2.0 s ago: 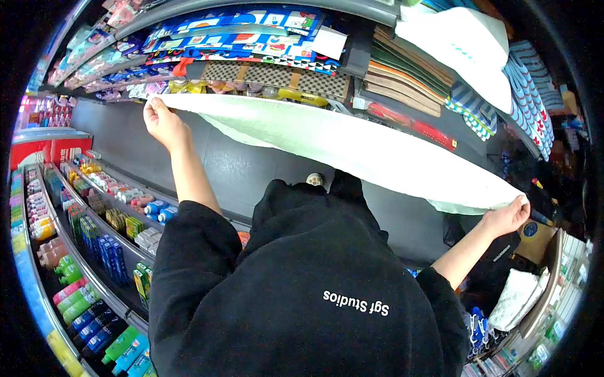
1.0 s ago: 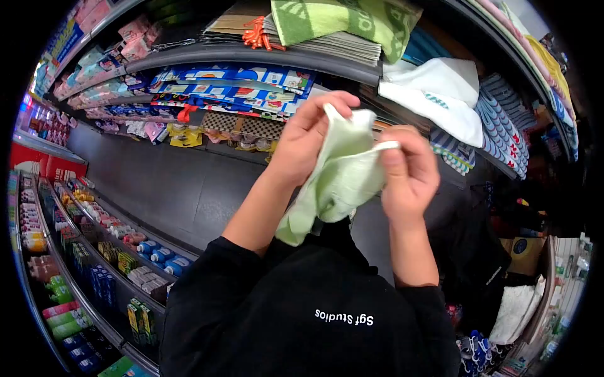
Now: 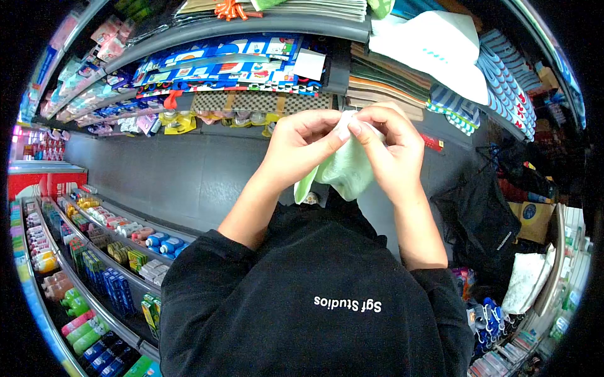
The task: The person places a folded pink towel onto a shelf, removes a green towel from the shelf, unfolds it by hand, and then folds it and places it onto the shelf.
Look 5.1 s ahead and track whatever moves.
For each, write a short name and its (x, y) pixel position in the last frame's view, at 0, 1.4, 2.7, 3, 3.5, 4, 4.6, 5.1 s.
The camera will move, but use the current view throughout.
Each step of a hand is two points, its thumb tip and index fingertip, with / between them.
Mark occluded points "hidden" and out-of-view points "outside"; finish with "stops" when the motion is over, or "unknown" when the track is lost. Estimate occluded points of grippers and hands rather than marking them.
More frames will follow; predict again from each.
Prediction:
light green towel: (344, 164) (365, 163) (338, 143) (330, 127) (339, 176) (339, 175) (332, 185) (342, 167)
left hand: (343, 129)/(349, 120) (277, 175)/(275, 169) (247, 135)/(245, 133) (241, 121)/(238, 119) (330, 144)/(324, 117) (291, 182)/(287, 183) (287, 167)/(282, 154) (255, 156)/(263, 158)
right hand: (356, 127)/(358, 117) (448, 124)/(448, 119) (452, 128)/(449, 122) (455, 121)/(452, 116) (344, 153)/(348, 122) (347, 164)/(349, 153) (336, 186)/(335, 176) (390, 153)/(395, 143)

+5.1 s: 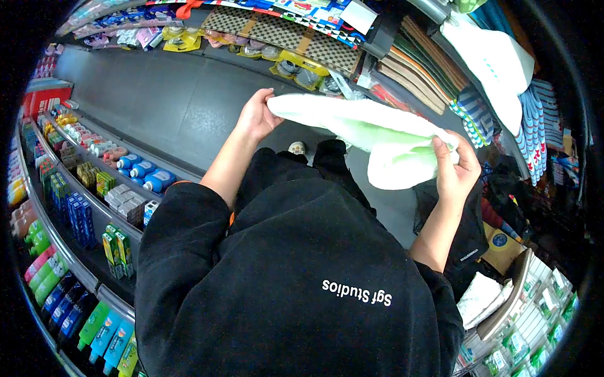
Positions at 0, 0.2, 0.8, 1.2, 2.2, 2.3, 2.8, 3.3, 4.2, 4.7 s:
light green towel: (373, 132) (381, 138) (396, 156) (387, 159) (425, 188) (428, 188) (434, 184) (451, 200) (451, 230) (453, 229)
left hand: (270, 89)/(278, 93) (274, 89)/(278, 93) (417, 324)/(415, 318) (431, 314)/(430, 307) (427, 179)/(436, 154) (430, 179)/(434, 159) (476, 177)/(476, 154) (503, 194)/(502, 170) (455, 216)/(451, 210) (456, 217)/(456, 213)
right hand: (435, 140)/(442, 132) (443, 143)/(449, 134) (433, 153)/(438, 144) (427, 157)/(432, 148) (443, 171)/(447, 146) (442, 176)/(451, 154) (418, 193)/(421, 177) (438, 196)/(438, 190) (467, 221)/(472, 210) (468, 220)/(472, 212)

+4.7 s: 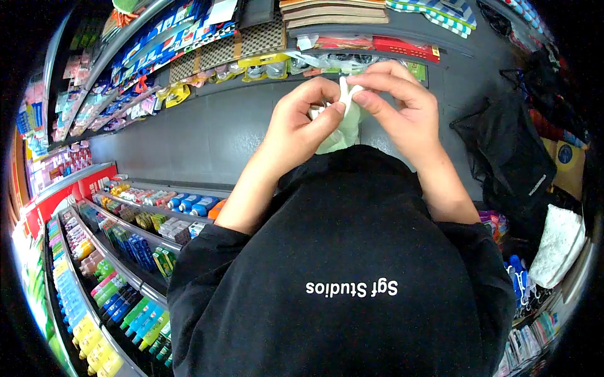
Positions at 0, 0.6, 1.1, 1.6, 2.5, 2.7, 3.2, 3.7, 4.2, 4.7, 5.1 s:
light green towel: (343, 127) (346, 132) (321, 92) (321, 95) (327, 93) (331, 101) (330, 112) (329, 114) (327, 120) (327, 105) (336, 102)
left hand: (341, 107)/(340, 102) (328, 108)/(331, 104) (185, 102)/(208, 110) (208, 115)/(214, 105) (255, 100)/(250, 86) (277, 101)/(271, 86) (320, 113)/(311, 92) (336, 120)/(323, 100) (291, 136)/(286, 124) (246, 140)/(239, 137) (249, 143)/(248, 137)
right hand: (359, 98)/(356, 81) (355, 104)/(351, 89) (444, 73)/(436, 62) (450, 66)/(440, 57) (414, 95)/(415, 87) (410, 99)/(411, 90) (358, 92)/(353, 71) (339, 112)/(338, 103) (373, 95)/(371, 82) (410, 62)/(408, 55) (425, 56)/(423, 48)

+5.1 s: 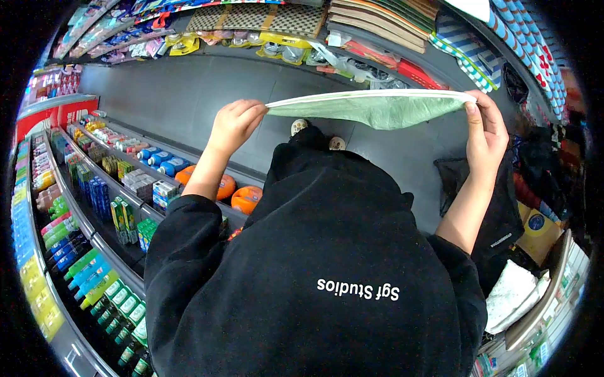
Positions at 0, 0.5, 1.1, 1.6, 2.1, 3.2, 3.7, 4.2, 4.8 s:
light green towel: (373, 107) (375, 110) (368, 103) (369, 62) (400, 57) (304, 60) (333, 79) (326, 88) (368, 52)
left hand: (262, 114)/(264, 107) (268, 116)/(271, 109) (250, 92)/(249, 87) (191, 43)/(190, 34) unknown
right hand: (468, 103)/(467, 95) (469, 105)/(468, 98) (476, 109)/(475, 102) (536, 120)/(531, 103) unknown

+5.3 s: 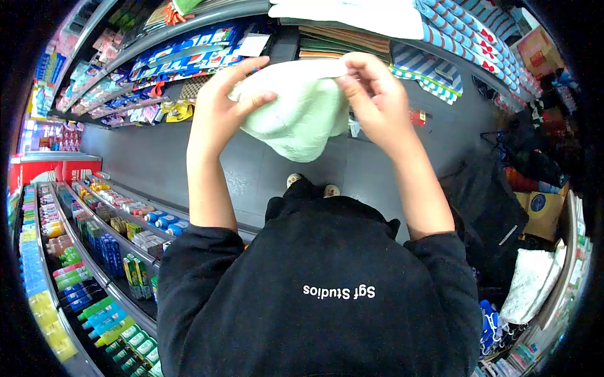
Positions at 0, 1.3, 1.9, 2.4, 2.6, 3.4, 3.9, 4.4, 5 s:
light green towel: (297, 106) (305, 130) (276, 149) (271, 139) (273, 139) (273, 135) (307, 105) (346, 83) (356, 10)
left hand: (272, 92)/(261, 66) (267, 115)/(258, 98) (229, 134)/(212, 100) (202, 138)/(184, 99) (202, 146)/(189, 106) (175, 104)/(172, 86) (200, 97)/(194, 86) (225, 83)/(222, 74) (207, 16)/(203, 10)
right hand: (339, 78)/(338, 66) (349, 141)/(343, 131) (313, 203)/(306, 185) (331, 167)/(332, 160) (335, 157)/(338, 150) (349, 148)/(345, 139) (413, 113)/(412, 100) (455, 79)/(456, 74) (493, 29)/(493, 21)

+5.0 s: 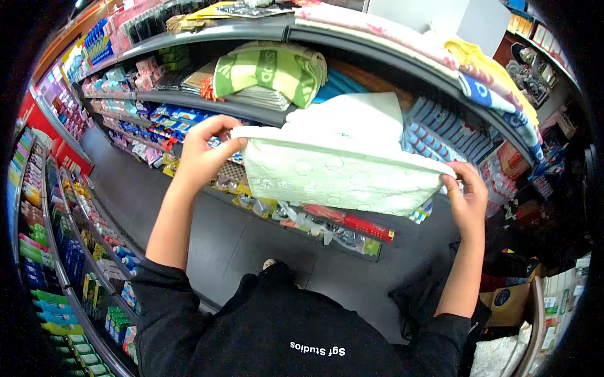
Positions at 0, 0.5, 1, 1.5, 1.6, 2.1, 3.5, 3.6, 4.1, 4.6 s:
light green towel: (340, 172) (377, 34) (390, 2) (388, 3) (390, 4) (383, 18) (380, 26) (381, 25) (387, 27) (387, 27)
left hand: (241, 140)/(239, 131) outside outside outside outside outside (328, 5)/(314, 3) (324, 3)/(308, 2) (318, 2)/(304, 3) outside
right hand: (447, 177)/(450, 169) (509, 42)/(506, 34) outside outside outside (459, 20)/(461, 18) (454, 24)/(455, 28) (462, 24)/(461, 26) (399, 155)/(384, 165) (424, 88)/(427, 84)

